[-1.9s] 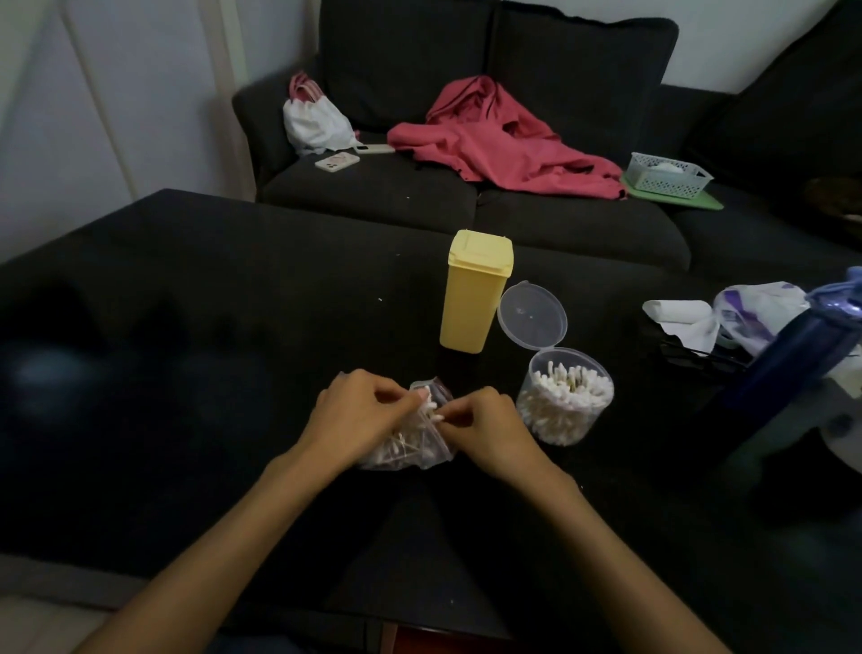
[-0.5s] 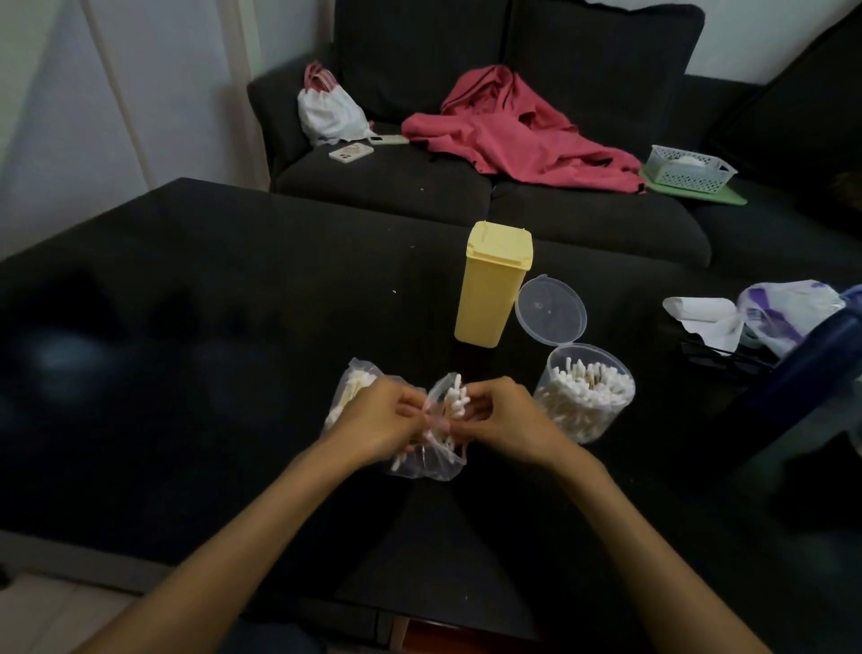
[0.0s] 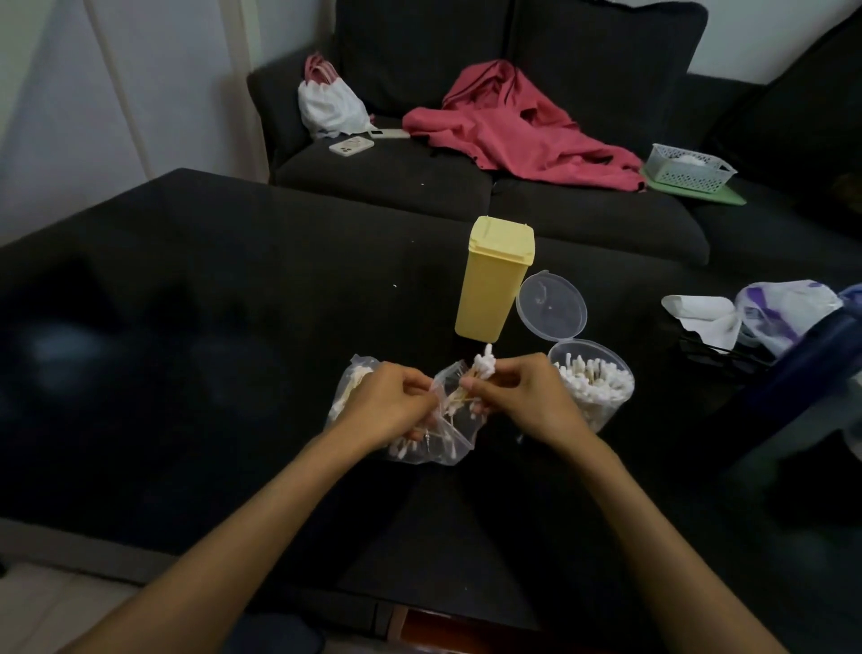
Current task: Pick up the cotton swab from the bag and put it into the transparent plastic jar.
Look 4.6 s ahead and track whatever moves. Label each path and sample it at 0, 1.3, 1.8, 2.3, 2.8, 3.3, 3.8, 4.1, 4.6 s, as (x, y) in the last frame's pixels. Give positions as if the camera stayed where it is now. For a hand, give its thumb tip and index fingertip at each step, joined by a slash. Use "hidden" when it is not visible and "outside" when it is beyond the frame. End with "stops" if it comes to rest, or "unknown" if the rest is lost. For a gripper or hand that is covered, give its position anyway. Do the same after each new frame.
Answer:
clear plastic bag of cotton swabs: (411, 438) (423, 421) (446, 404) stops
bunch of cotton swabs: (473, 378) (532, 342) (622, 320) (646, 329) (673, 337) (671, 339) (665, 338) (628, 326) (626, 329)
single cotton swab: hidden hidden hidden (602, 313) (600, 351) hidden hidden hidden hidden
left hand: (438, 394)/(448, 388) (441, 364)/(430, 346) (583, 321)/(568, 303) (600, 303)/(602, 311) (616, 342)/(608, 340) (616, 396)/(603, 354) (629, 404)/(630, 344) (603, 286)/(608, 361) (598, 302)/(597, 340)
right hand: (466, 382)/(459, 381) (535, 335)/(526, 333) (621, 311)/(612, 317) (646, 320)/(635, 321) (668, 332)/(660, 332) (666, 333)/(656, 332) (659, 333)/(648, 333) (618, 319)/(604, 325) (614, 322)/(603, 323)

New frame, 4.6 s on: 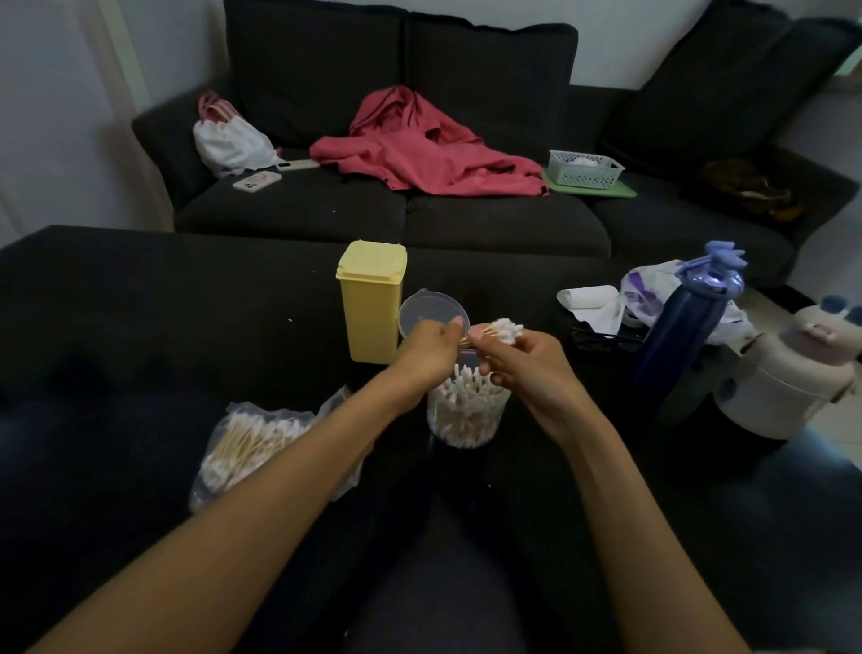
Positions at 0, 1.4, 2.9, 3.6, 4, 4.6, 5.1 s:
clear plastic bag of cotton swabs: (263, 445) (263, 445) (263, 445) (263, 445) (261, 463) (289, 482) (288, 485)
transparent plastic jar with hinged lid: (467, 403) (472, 401) (472, 365) (472, 399) stops
bunch of cotton swabs: (488, 334) (502, 357) hidden hidden hidden hidden hidden
left hand: (460, 312)/(469, 348) (456, 433)/(457, 372) (476, 401)/(445, 344) (460, 437)/(443, 378) (275, 420)/(291, 397) (323, 489)/(337, 429) (311, 483)/(327, 419)
right hand: (468, 330)/(465, 332) (505, 329)/(489, 347) (451, 377)/(440, 341) (477, 367)/(468, 351) (350, 438)/(339, 418) (389, 459)/(380, 466) (387, 448)/(378, 443)

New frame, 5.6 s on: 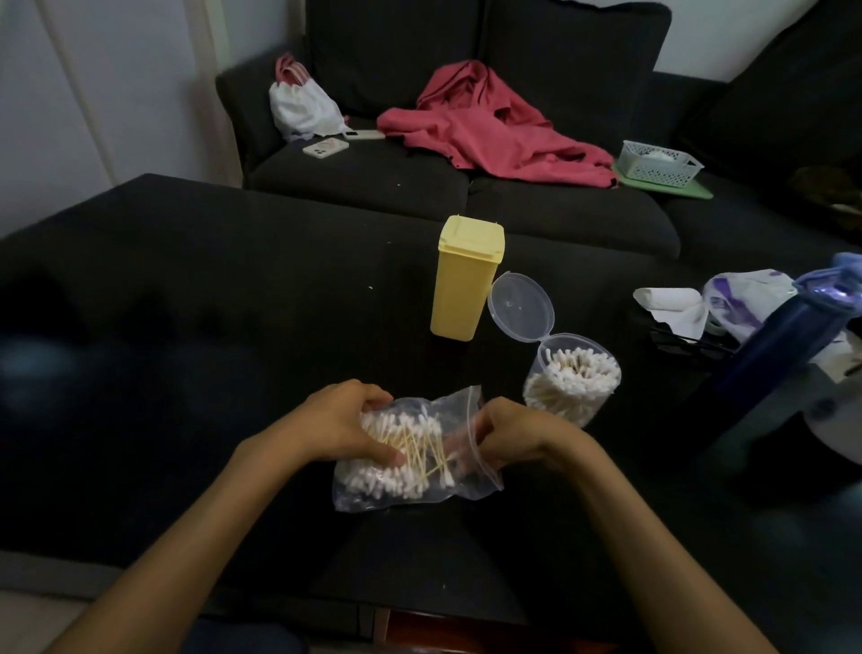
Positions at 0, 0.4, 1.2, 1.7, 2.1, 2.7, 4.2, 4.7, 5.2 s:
clear plastic bag of cotton swabs: (415, 452) (413, 451) (423, 431) (430, 429) (430, 428) (430, 422) (426, 417) (432, 424) (426, 425)
left hand: (404, 458)/(396, 391) (404, 461)/(391, 405) (388, 445)/(384, 427) (432, 422)/(435, 406) (428, 426)/(422, 398) (446, 414)/(443, 397) (432, 420)/(426, 398) (436, 434)/(435, 404) (427, 440)/(429, 407)
right hand: (458, 460)/(449, 453) (442, 430)/(448, 439) (452, 438)/(449, 445) (440, 440)/(425, 422) (456, 434)/(455, 428) (441, 423)/(434, 403) (452, 410)/(451, 422) (467, 418)/(465, 432) (464, 413)/(461, 427)

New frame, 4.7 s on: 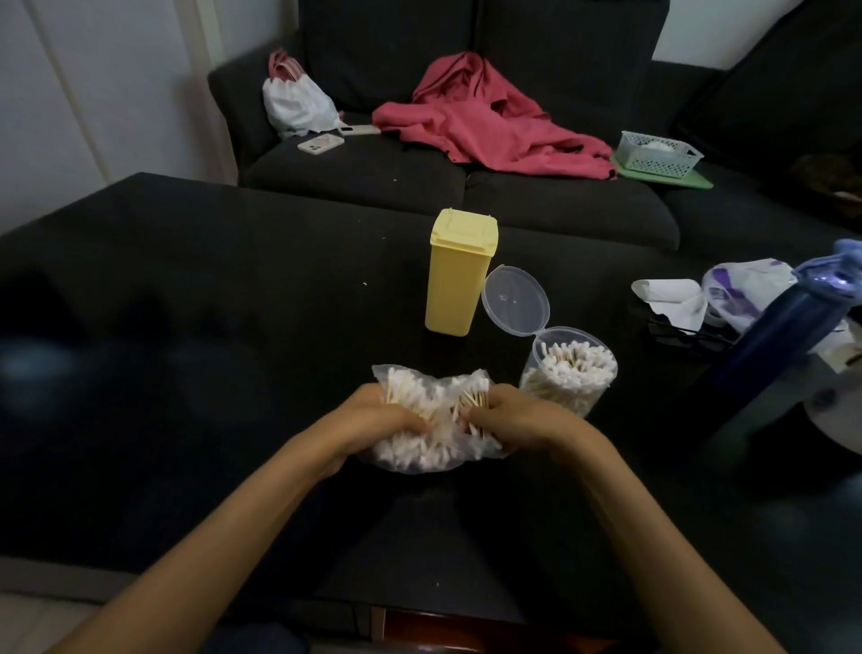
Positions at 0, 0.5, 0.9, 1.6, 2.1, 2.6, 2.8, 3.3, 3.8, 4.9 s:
clear plastic bag of cotton swabs: (426, 421) (419, 422) (421, 414) (414, 419) (392, 409) stops
transparent plastic jar with hinged lid: (568, 372) (568, 372) (568, 372) (568, 372) (568, 372) (568, 372) (568, 372) (568, 372) (568, 372) (549, 399)
bunch of cotton swabs: (473, 405) (471, 406) (486, 388) (495, 382) (519, 368) (573, 349) (596, 347) (612, 322) (611, 319) (613, 345)
left hand: (429, 431)/(429, 400) (421, 437)/(423, 403) (406, 398)/(366, 350) (384, 400)/(375, 354) (510, 293)/(493, 352) (587, 331)/(569, 359) (603, 318)/(588, 341) (595, 289)/(588, 312) (593, 295)/(607, 321) (599, 423)/(544, 374)
right hand: (461, 414)/(458, 428) (458, 409)/(454, 423) (472, 388)/(469, 410) (480, 373)/(477, 399) (506, 375)/(506, 395) (563, 363)/(565, 380) (582, 351)/(566, 350) (646, 276)/(608, 308) (609, 292)/(608, 307) (616, 332)/(599, 341)

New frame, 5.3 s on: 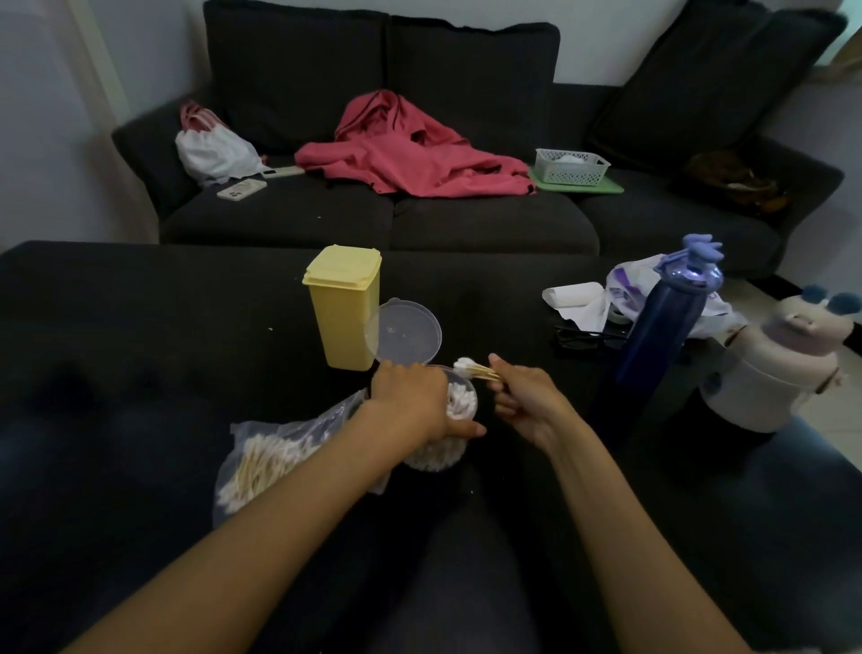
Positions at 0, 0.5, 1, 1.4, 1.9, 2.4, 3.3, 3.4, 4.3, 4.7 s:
clear plastic bag of cotton swabs: (280, 458) (280, 458) (280, 458) (280, 458) (280, 458) (280, 458) (296, 467) (294, 470) (313, 464) (307, 447)
transparent plastic jar with hinged lid: (443, 421) (442, 421) (440, 434) (431, 430) (436, 418) (431, 421) (421, 409) stops
bunch of cotton swabs: (485, 373) (516, 348) (478, 391) hidden hidden hidden hidden hidden hidden hidden
left hand: (488, 423)/(436, 398) (480, 435)/(458, 392) (466, 458)/(468, 415) (455, 448)/(452, 400) (459, 437)/(449, 387) (446, 431)/(425, 361) (265, 469)/(227, 446) (259, 489)/(240, 472) (303, 461)/(310, 450) (270, 423)/(301, 415)
right hand: (487, 358)/(483, 375) (521, 338)/(504, 344) (467, 364)/(476, 389) (439, 389)/(455, 383) (459, 380)/(455, 398) (452, 429)/(444, 382) (352, 445)/(344, 459) (344, 456)/(350, 466) (330, 463)/(332, 474) (319, 439)/(318, 458)

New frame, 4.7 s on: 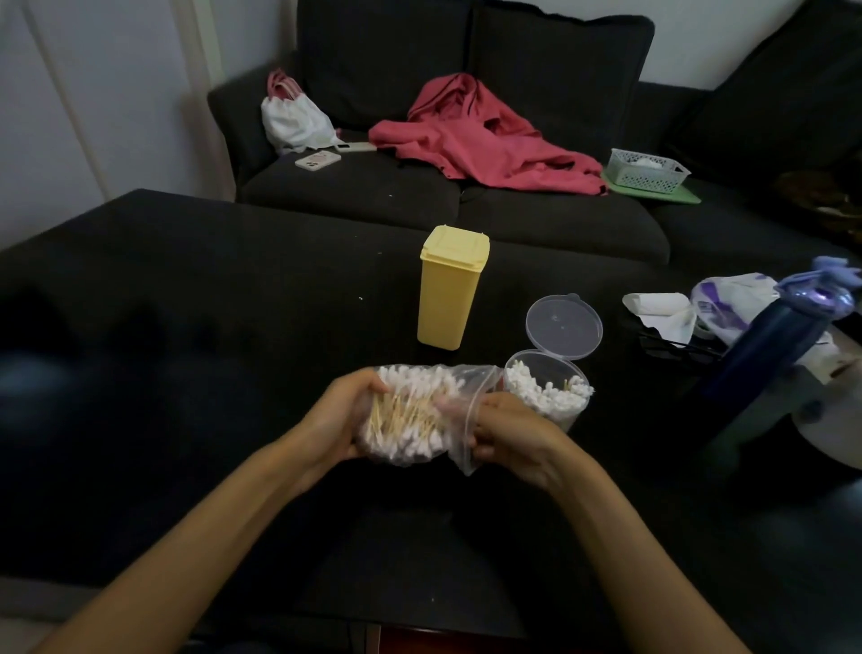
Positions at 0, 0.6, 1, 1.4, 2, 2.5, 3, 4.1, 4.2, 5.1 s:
clear plastic bag of cotton swabs: (422, 414) (420, 426) (419, 424) (410, 421) (413, 440) (405, 463) (418, 455) (411, 438) (415, 433) (408, 417)
bunch of cotton swabs: hidden (458, 413) (463, 415) (459, 425) (448, 431) (452, 432) (462, 438) (501, 386) (533, 369) (582, 347)
left hand: (391, 386)/(412, 383) (394, 403)/(397, 401) (390, 408)/(392, 405) (379, 399)/(370, 373) (442, 447)/(446, 421) (444, 439)/(449, 424) (433, 423)/(432, 412) (445, 417)/(433, 377) (450, 420)/(436, 377) (587, 306)/(578, 363)
right hand: (436, 407)/(434, 425) (442, 418)/(438, 430) (455, 410)/(449, 420) (458, 404)/(461, 409) (439, 427)/(429, 422) (434, 433)/(428, 430) (461, 421)/(460, 422) (506, 372)/(501, 376) (537, 356)/(534, 361) (590, 335)/(578, 340)

